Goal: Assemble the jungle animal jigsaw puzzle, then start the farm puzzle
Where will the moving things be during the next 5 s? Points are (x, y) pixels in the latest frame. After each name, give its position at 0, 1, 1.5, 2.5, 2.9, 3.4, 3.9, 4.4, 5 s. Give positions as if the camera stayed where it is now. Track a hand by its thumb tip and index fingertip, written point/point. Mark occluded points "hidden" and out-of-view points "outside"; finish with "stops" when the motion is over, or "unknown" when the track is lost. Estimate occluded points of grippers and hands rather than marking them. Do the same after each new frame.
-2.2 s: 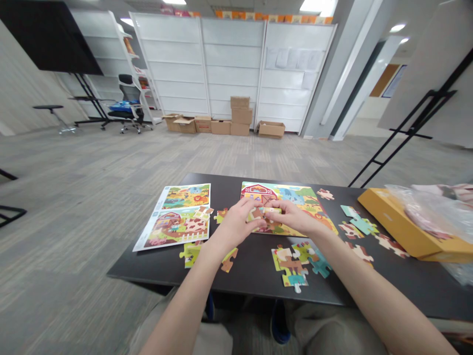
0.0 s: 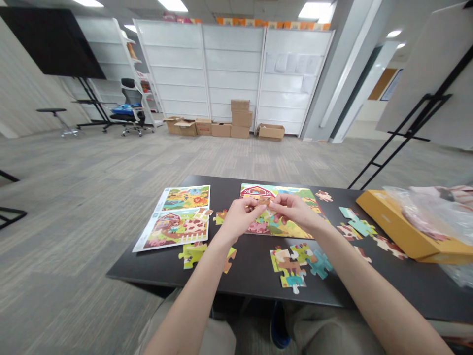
brown and green fence puzzle piece: (256, 204) (292, 220) (297, 223) (305, 230) (307, 230) stops
brown and green fence puzzle piece: (271, 203) (325, 227) (324, 225) (325, 231) stops
left hand: (268, 207)/(262, 212) (296, 221)/(293, 225) (298, 228)/(296, 222) (304, 231)/(303, 230) (305, 231)/(302, 230) (305, 232)/(307, 228) (306, 232)/(308, 231) stops
right hand: (269, 206)/(276, 210) (326, 222)/(325, 219) (328, 222)/(328, 220) (325, 240)/(319, 230) (326, 241)/(320, 229) (323, 238)/(312, 228) (324, 235)/(316, 228) stops

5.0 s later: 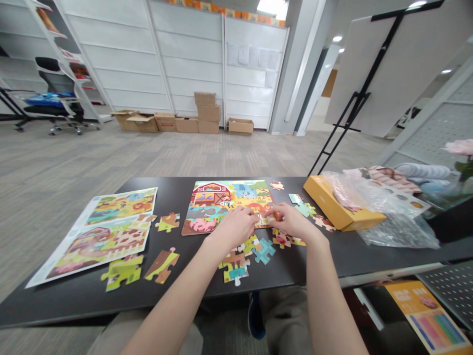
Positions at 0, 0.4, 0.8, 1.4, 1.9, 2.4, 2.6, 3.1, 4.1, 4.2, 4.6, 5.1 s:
right hand: (271, 222)/(266, 218) (271, 222)/(265, 217) (270, 220)/(266, 217) (263, 220)/(264, 215) (265, 221)/(263, 214) (264, 220)/(263, 215) (264, 220)/(264, 216) (263, 221)/(263, 214) (260, 218)/(264, 214) (259, 218)/(264, 214) (260, 222)/(266, 214) (260, 225)/(265, 213)

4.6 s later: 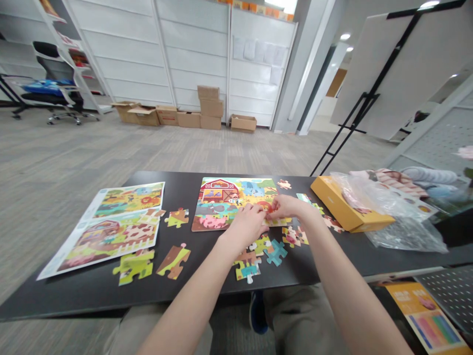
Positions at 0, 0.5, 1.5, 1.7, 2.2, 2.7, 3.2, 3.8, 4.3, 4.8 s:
brown and green fence puzzle piece: (267, 220) (267, 219) (262, 209) (259, 201) (258, 202) (255, 202) stops
brown and green fence puzzle piece: (279, 221) (280, 219) (279, 210) (282, 202) (280, 202) (277, 202) stops
left hand: (268, 228)/(265, 220) (267, 228)/(264, 219) (271, 215)/(270, 210) (271, 207)/(269, 203) (271, 206)/(267, 203) (266, 205)/(263, 203) (266, 203)/(261, 199) (265, 200)/(263, 200) stops
right hand: (268, 220)/(274, 213) (269, 224)/(274, 212) (275, 213)/(278, 210) (274, 207)/(275, 204) (271, 205)/(272, 206) (267, 203)/(272, 205) (269, 202)/(265, 201) (271, 203)/(269, 203) (272, 203)/(270, 202) (267, 201)/(265, 201)

